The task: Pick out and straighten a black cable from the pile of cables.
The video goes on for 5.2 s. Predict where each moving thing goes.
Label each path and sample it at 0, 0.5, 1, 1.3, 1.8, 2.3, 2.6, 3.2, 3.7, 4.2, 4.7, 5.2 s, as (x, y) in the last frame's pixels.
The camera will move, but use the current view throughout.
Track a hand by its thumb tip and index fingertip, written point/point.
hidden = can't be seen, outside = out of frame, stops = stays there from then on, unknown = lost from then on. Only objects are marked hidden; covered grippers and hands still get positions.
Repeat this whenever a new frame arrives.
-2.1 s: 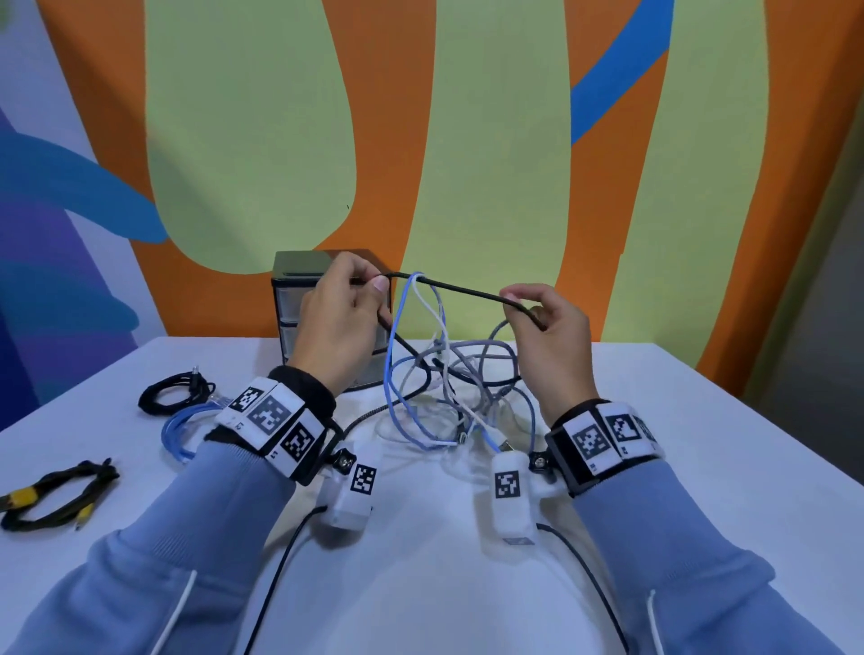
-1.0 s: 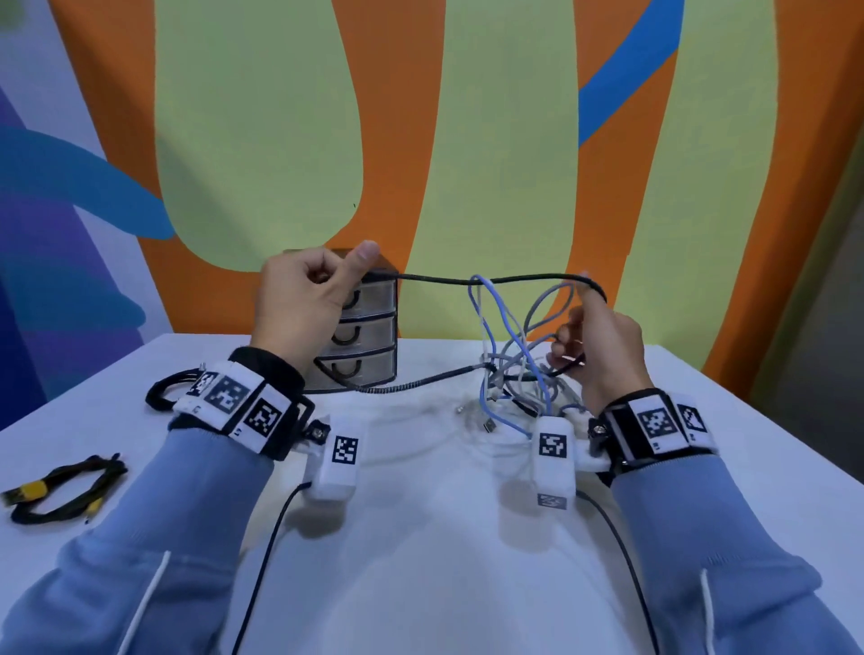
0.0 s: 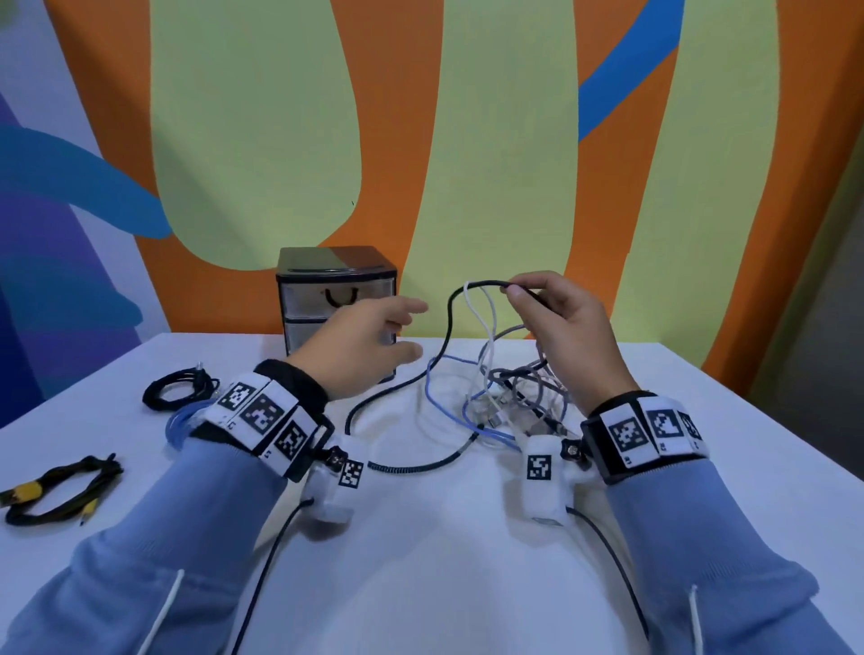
black cable: (450, 317) (433, 292) (367, 392) (363, 399) (390, 405) (398, 391) (411, 399) (422, 422) (391, 416) (389, 350) (269, 286) (393, 481)
tangle of grey and white cables: (513, 392) (478, 395) (491, 394) (493, 395) (462, 398) (486, 399) (515, 388) (597, 405) (597, 405) (597, 405) (581, 365) (576, 360)
left hand: (420, 346)/(427, 305) (435, 297)/(443, 325) (328, 218)/(338, 261) (354, 234)/(351, 249) (424, 280)/(423, 293) (252, 202)/(266, 221) (401, 304)/(400, 302) (439, 535)/(419, 526) (401, 276)/(381, 308) (379, 83)/(363, 101) outside (366, 306)/(389, 306)
right hand: (514, 291)/(508, 293) (428, 350)/(437, 280) (471, 351)/(480, 333) (472, 334)/(510, 349) (427, 377)/(459, 368) (455, 381)/(493, 376) (500, 349)/(517, 326) (494, 501)/(452, 470) (504, 394)/(527, 434) (430, 467)/(421, 386) (535, 406)/(535, 398) (482, 389)/(491, 401)

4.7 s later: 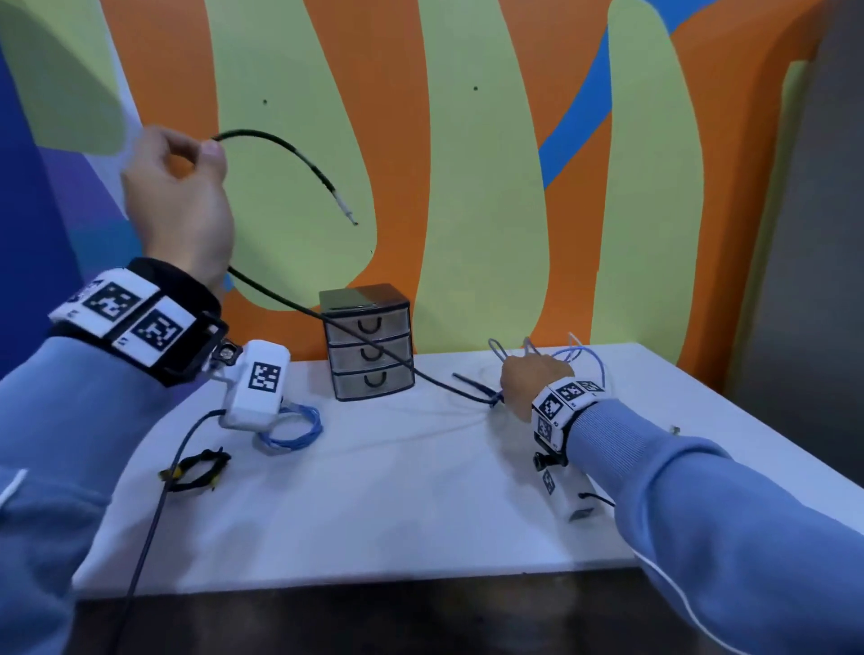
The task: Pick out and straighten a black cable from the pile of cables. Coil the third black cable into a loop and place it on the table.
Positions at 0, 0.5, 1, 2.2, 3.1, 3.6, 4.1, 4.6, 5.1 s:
black cable: (331, 321) (416, 444) (472, 447) (410, 428) (384, 354) (436, 291) (469, 368) (438, 353) (478, 364)
blue cable: (581, 355) (581, 355) (553, 353) (515, 376) (473, 392) stops
tangle of grey and white cables: (540, 358) (543, 357) (543, 357) (519, 364) (544, 356) stops
left hand: (208, 136)/(210, 151) (390, 329)/(405, 328) (475, 409)/(463, 424) (445, 370)/(440, 388) (361, 280)/(374, 294) (413, 323)/(418, 342) (467, 378)/(457, 385) (417, 312)/(415, 331) (467, 378)/(472, 381)
right hand: (519, 394)/(519, 389) (478, 384)/(486, 393) (475, 367)/(476, 379) (519, 348)/(520, 362) (426, 377)/(431, 364) (488, 280)/(467, 282) (464, 316)/(446, 318) (454, 325)/(434, 338) (490, 305)/(473, 303)

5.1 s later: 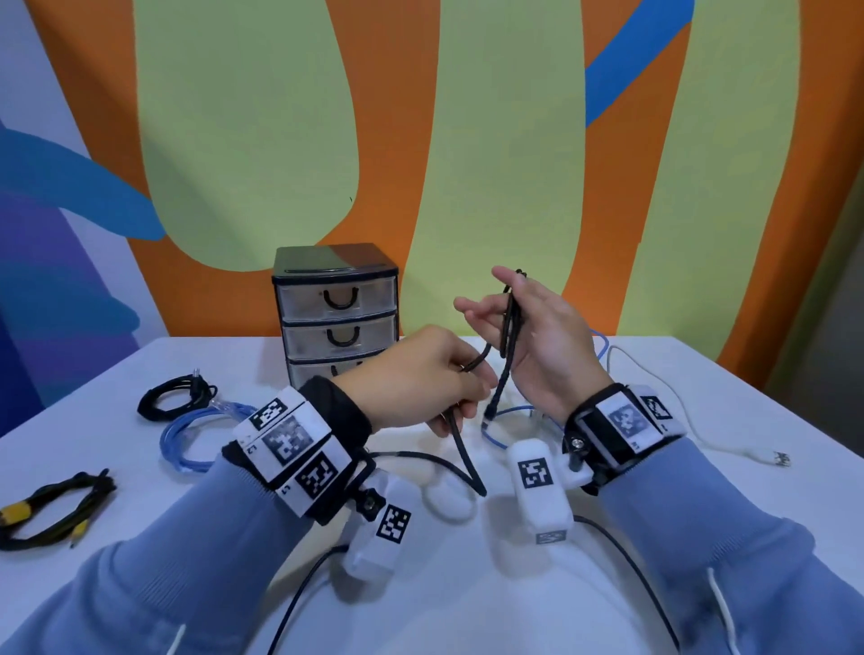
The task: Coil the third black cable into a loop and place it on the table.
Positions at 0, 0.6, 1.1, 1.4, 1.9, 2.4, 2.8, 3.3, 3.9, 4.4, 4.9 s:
black cable: (493, 365) (451, 343) (458, 327) (452, 331) (458, 337) (467, 329) (478, 318) (452, 313) (447, 321) (448, 315) (483, 320)
left hand: (477, 384)/(483, 389) (389, 264)/(393, 282) (410, 295)/(431, 315) (424, 318)/(437, 324) (447, 353)/(442, 284) (435, 305)/(438, 298) (414, 309)/(429, 298) (413, 326)/(423, 320) (457, 337)/(450, 366) (385, 270)/(405, 273) (436, 291)/(444, 299)
right hand: (515, 279)/(490, 275) (465, 324)/(425, 328) (489, 281)/(488, 306) (474, 286)/(474, 312) (477, 304)/(467, 338) (499, 299)/(485, 328) (517, 289)/(501, 313) (484, 295)/(467, 324) (474, 302)/(469, 334) (485, 309)/(476, 326) (513, 284)/(474, 278)

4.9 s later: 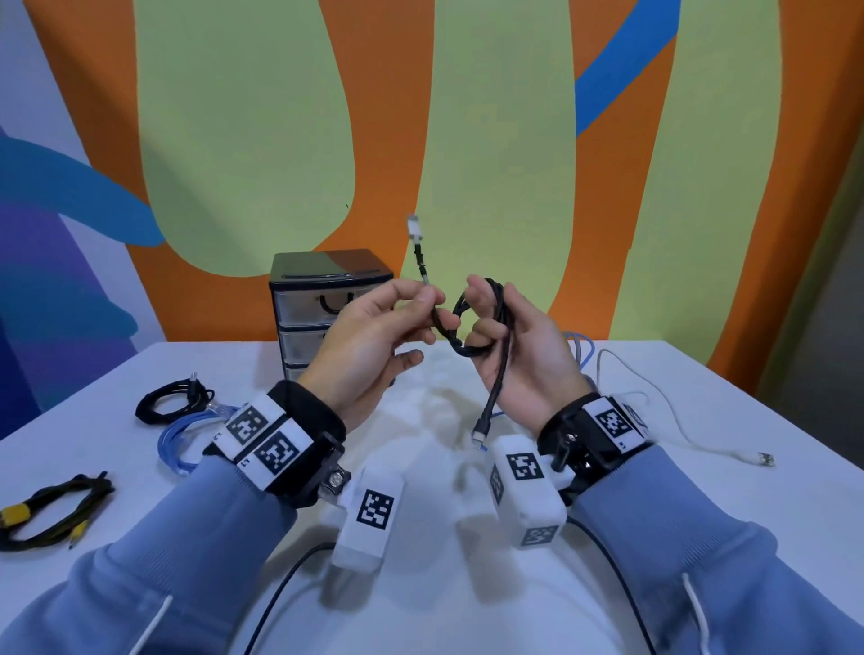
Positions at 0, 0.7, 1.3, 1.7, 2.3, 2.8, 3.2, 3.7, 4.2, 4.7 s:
black cable: (475, 324) (440, 326) (433, 320) (419, 321) (425, 328) (438, 335) (427, 326) (440, 321) (430, 323) (448, 307)
left hand: (429, 296)/(437, 303) (465, 352)/(441, 310) (432, 322)/(420, 300) (389, 304)/(382, 255) (418, 297)/(415, 288) (419, 302)/(402, 295) (421, 331)/(413, 312) (424, 303)/(413, 277) (416, 328)/(411, 307) (425, 309)/(416, 291)
right hand: (504, 289)/(467, 284) (452, 297)/(423, 298) (472, 294)/(448, 319) (451, 291)/(445, 328) (470, 295)/(446, 294) (463, 309)/(442, 303) (457, 307)/(438, 293) (472, 303)/(451, 291) (462, 311)/(445, 294) (482, 296)/(464, 279)

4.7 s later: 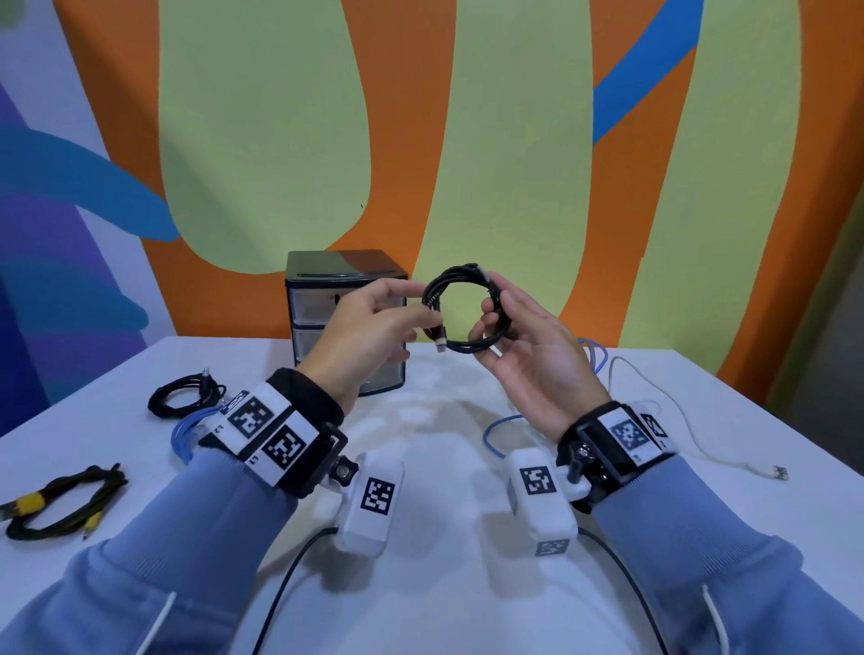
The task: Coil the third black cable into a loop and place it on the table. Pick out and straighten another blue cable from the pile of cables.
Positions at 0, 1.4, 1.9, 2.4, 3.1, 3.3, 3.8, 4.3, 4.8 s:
black cable: (466, 309) (321, 475) stops
blue cable: (493, 432) (540, 448) (450, 383) (446, 292) (462, 340) (491, 464) (466, 248) (488, 496) (534, 450)
tangle of grey and white cables: (597, 362) (597, 362) (597, 362) (502, 389) (511, 395) (511, 393) (501, 405) (527, 390) (541, 360)
left hand: (441, 311)/(432, 293) (380, 388)/(360, 403) (461, 288)/(467, 314) (351, 214)/(362, 227) (424, 284)/(435, 252) (502, 316)/(484, 333) (397, 219)/(412, 251) (440, 339)/(446, 323) (491, 487)/(477, 477)
right hand: (499, 299)/(480, 282) (471, 404)/(474, 405) (472, 353)/(477, 300) (501, 350)/(497, 353) (531, 352)/(512, 357) (518, 330)/(510, 332) (501, 383)/(476, 357) (552, 340)/(522, 349) (583, 316)/(551, 320)

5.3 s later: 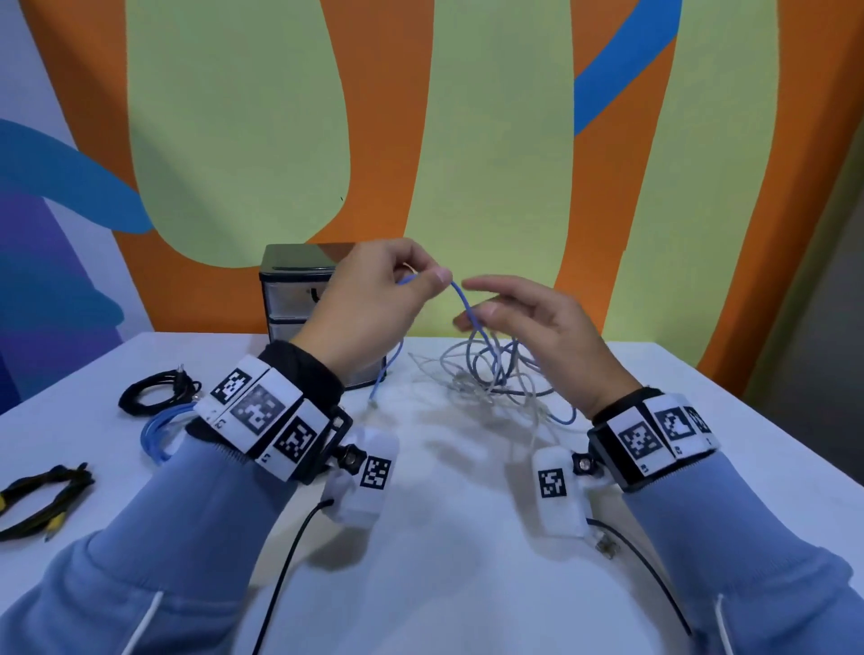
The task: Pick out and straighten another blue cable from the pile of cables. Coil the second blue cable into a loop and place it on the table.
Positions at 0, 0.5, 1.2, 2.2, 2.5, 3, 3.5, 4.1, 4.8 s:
blue cable: (466, 304) (411, 251) (414, 295) (432, 326) (415, 299) (402, 318) (394, 332) (431, 202) (444, 312)
tangle of grey and white cables: (497, 367) (508, 352) (478, 380) stops
left hand: (447, 268)/(434, 288) (236, 134)/(243, 158) (294, 149)/(291, 170) (339, 232)/(338, 260) (280, 158)/(283, 178) (310, 168)/(314, 190) (339, 166)/(328, 201) (341, 192)/(315, 225) (468, 329)/(456, 335)
right hand: (480, 317)/(469, 290) (502, 378)/(513, 375) (429, 379)/(425, 370) (513, 302)/(509, 298) (516, 276)/(492, 317) (436, 357)/(413, 365) (444, 355)/(412, 347) (553, 229)/(511, 223) (448, 259)/(425, 264)

